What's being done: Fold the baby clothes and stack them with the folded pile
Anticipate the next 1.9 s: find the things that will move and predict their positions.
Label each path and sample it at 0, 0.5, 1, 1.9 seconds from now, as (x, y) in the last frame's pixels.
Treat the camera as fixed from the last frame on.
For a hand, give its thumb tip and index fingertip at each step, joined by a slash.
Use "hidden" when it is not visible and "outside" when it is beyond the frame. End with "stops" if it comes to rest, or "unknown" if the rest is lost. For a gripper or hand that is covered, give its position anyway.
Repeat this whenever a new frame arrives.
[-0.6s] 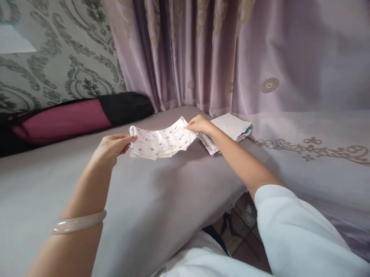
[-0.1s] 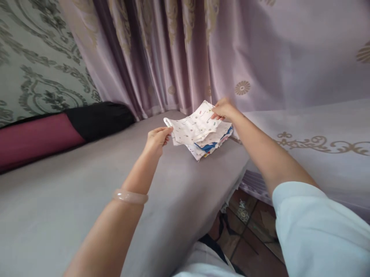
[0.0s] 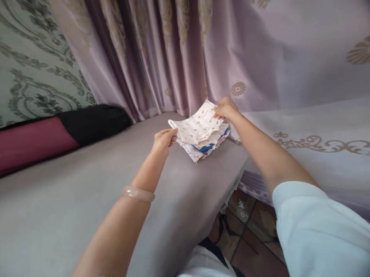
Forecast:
white patterned baby garment: (197, 129) (206, 128) (204, 132) (201, 134)
left hand: (180, 129)/(176, 132) (196, 131)/(192, 134) (195, 138)/(192, 141) (137, 174)/(134, 174)
right hand: (213, 111)/(213, 114) (224, 106)/(224, 107) (221, 116)/(220, 115) (211, 121)/(210, 121)

